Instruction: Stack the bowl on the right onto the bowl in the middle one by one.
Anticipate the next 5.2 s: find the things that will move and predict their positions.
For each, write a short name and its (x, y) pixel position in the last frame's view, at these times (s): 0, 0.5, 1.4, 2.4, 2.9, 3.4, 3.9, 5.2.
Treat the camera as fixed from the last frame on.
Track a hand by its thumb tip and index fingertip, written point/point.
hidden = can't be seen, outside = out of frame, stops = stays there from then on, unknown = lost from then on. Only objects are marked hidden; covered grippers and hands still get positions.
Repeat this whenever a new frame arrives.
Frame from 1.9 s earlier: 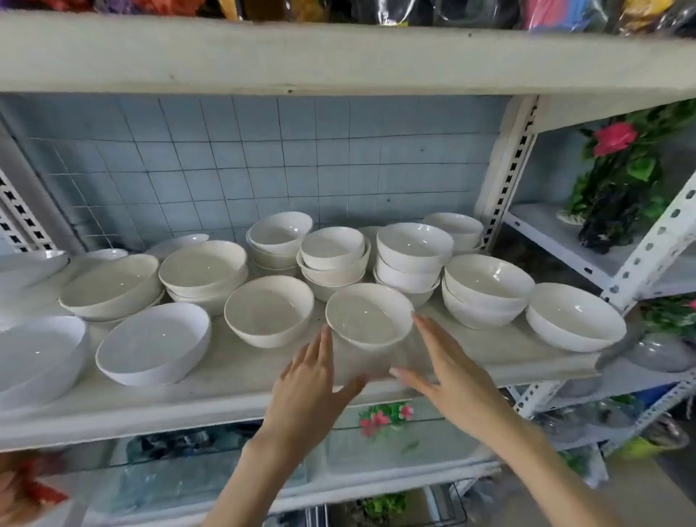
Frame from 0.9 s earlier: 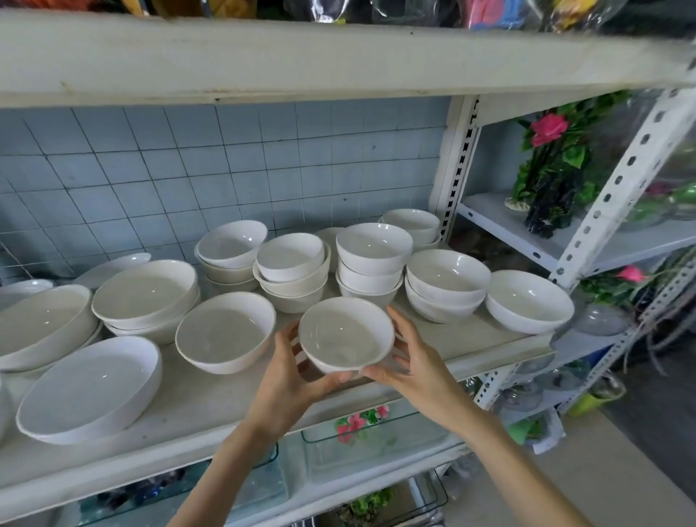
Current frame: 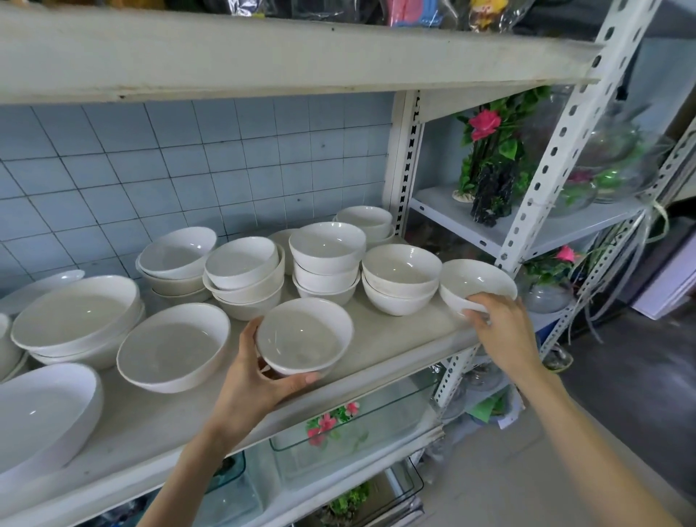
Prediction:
white ceramic bowl: (306, 339) (305, 338) (301, 344) (304, 366) (305, 364) (305, 364) (305, 363) (310, 368)
white ceramic bowl: (477, 287) (490, 284) (323, 293) (299, 327) (300, 327) (300, 327) (301, 327) (296, 352)
white ceramic bowl: (401, 269) (401, 269) (401, 269) (401, 269) (401, 269) (401, 269) (396, 272) (301, 310)
left hand: (318, 379)/(277, 315) (318, 378)/(284, 321) (323, 378)/(279, 317) (318, 377)/(279, 312) (318, 376)/(279, 311) (318, 375)/(279, 312) (321, 375)/(274, 308) (309, 359)/(268, 303)
right hand: (470, 314)/(471, 306) (501, 297)/(500, 286) (354, 305)/(345, 297) (311, 356)/(326, 294) (319, 358)/(331, 299) (400, 285)/(407, 258) (410, 285)/(409, 276) (336, 313)/(331, 306)

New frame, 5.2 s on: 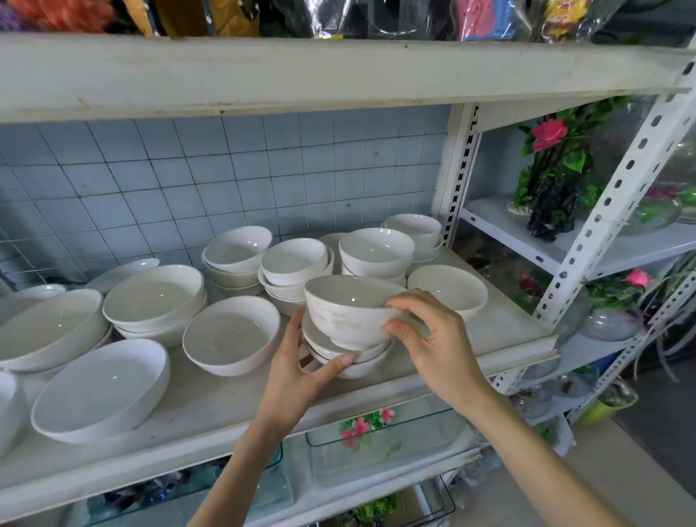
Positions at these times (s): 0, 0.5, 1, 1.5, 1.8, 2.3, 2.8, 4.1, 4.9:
white ceramic bowl: (353, 367) (348, 368) (351, 369) (353, 367) (352, 369) (347, 366) (349, 364) (375, 357) (375, 357)
white ceramic bowl: (343, 350) (344, 352) (345, 354) (349, 331) (346, 347) (344, 351) (348, 350) (373, 345) (373, 345)
white ceramic bowl: (355, 310) (346, 314) (344, 313) (355, 271) (348, 307) stops
white ceramic bowl: (448, 290) (448, 290) (448, 290) (448, 290) (448, 290) (448, 290) (441, 295) (551, 273) (588, 268)
left hand: (354, 358)/(317, 301) (356, 357)/(323, 306) (355, 356)/(322, 309) (356, 355)/(313, 303) (352, 352)/(319, 303) (364, 363)/(322, 302) (361, 380)/(324, 304) (478, 333)/(415, 303) (502, 320)/(441, 286)
right hand: (384, 316)/(379, 310) (368, 334)/(364, 331) (370, 333)/(363, 329) (387, 267)/(385, 262) (371, 319)/(368, 308) (365, 338)/(361, 329) (458, 317)/(453, 315) (494, 285)/(492, 277) (520, 296)/(480, 271)

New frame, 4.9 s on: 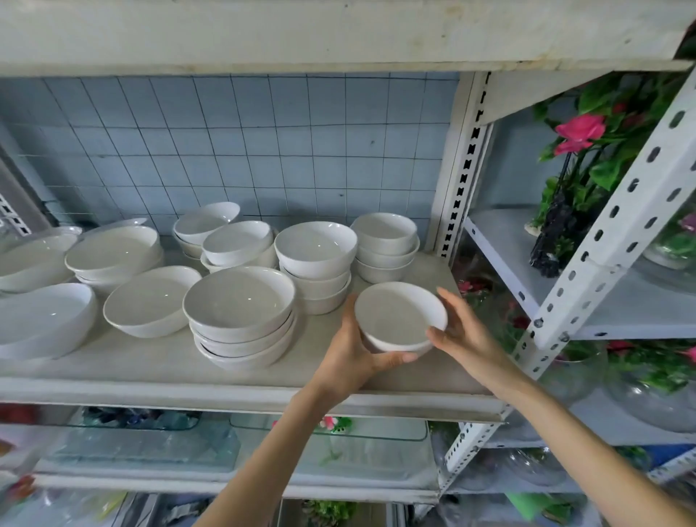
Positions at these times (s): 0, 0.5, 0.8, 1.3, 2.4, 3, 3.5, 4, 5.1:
white ceramic bowl: (400, 318) (392, 321) (386, 324) (387, 321) (394, 355) (393, 350) (406, 310) (428, 325) (414, 331)
white ceramic bowl: (315, 249) (315, 249) (316, 247) (330, 238) (402, 310) (401, 306) (404, 267) (428, 279) (425, 296)
left hand: (417, 358)/(376, 301) (414, 360)/(371, 299) (413, 360)/(368, 293) (414, 360)/(370, 297) (408, 367)/(378, 301) (400, 347)/(383, 300) (397, 289)/(393, 281) (427, 321)/(405, 283) (435, 347)/(398, 280)
right hand: (427, 335)/(423, 293) (387, 265)/(397, 231) (320, 270)/(337, 245) (343, 253)/(359, 238) (426, 339)/(442, 316) (425, 317)/(433, 305) (440, 248)/(438, 267) (476, 285)/(460, 287) (437, 328)/(454, 326)

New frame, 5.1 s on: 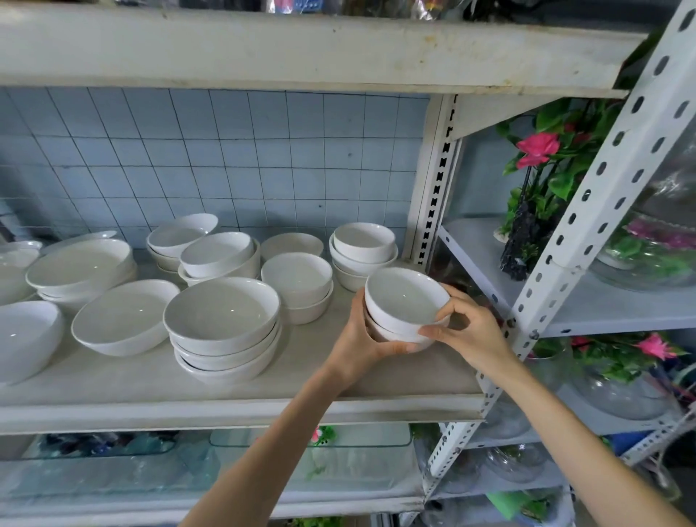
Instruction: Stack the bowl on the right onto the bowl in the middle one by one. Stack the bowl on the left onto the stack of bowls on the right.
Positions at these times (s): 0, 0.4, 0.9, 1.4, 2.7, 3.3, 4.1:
white ceramic bowl: (26, 341) (26, 341) (26, 341) (26, 341) (26, 341) (26, 341) outside
left hand: (419, 350)/(380, 287) (426, 343)/(381, 279) (421, 332)/(386, 284) (291, 356)/(283, 315) outside outside outside
right hand: (420, 332)/(435, 329) (420, 328)/(431, 311) (420, 323)/(439, 277) (406, 330)/(417, 289) outside/(20, 344) outside/(1, 305) outside

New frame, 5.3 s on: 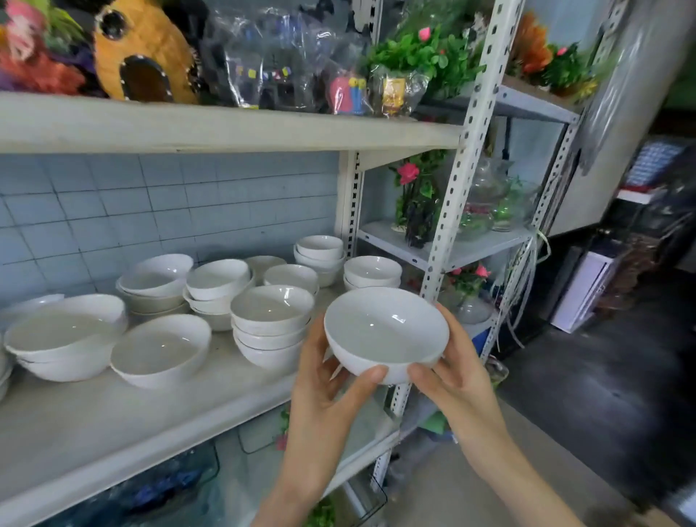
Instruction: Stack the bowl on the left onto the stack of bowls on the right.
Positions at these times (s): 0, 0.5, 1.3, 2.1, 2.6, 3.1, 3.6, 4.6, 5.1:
white ceramic bowl: (386, 332) (427, 284) (376, 249) (373, 263) stops
left hand: (387, 372)/(349, 306) (436, 297)/(405, 258) (356, 247)/(356, 233) (357, 264)/(351, 254) (374, 264)/(352, 257) (339, 304)/(297, 297) (243, 412)/(163, 406) outside outside
right hand: (399, 375)/(424, 303) (444, 306)/(454, 265) (394, 250)/(392, 235) (390, 264)/(389, 246) (400, 265)/(398, 241) (408, 275)/(393, 262) (388, 309)/(377, 285) (157, 357)/(161, 320) outside/(2, 349)

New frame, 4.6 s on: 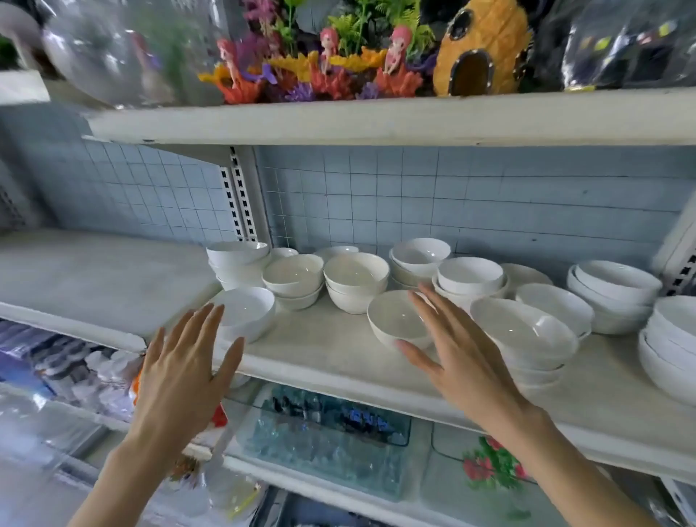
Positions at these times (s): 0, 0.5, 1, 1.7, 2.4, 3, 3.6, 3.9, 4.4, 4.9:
white ceramic bowl: (244, 313) (244, 313) (244, 313) (242, 311) (265, 303) (381, 354) (627, 471) (668, 410) outside outside
left hand: (239, 341)/(215, 312) (206, 317)/(188, 291) (192, 318)/(205, 282) (216, 337)/(227, 290) (220, 337)/(252, 274) (322, 394)/(359, 311) outside/(562, 383) (639, 438)/(610, 345) outside/(694, 295) outside
right hand: (398, 328)/(411, 297) (303, 322)/(322, 276) (232, 322)/(273, 285) (228, 337)/(257, 292) (226, 333)/(292, 288) (335, 402)/(437, 343) outside (693, 480)/outside outside outside

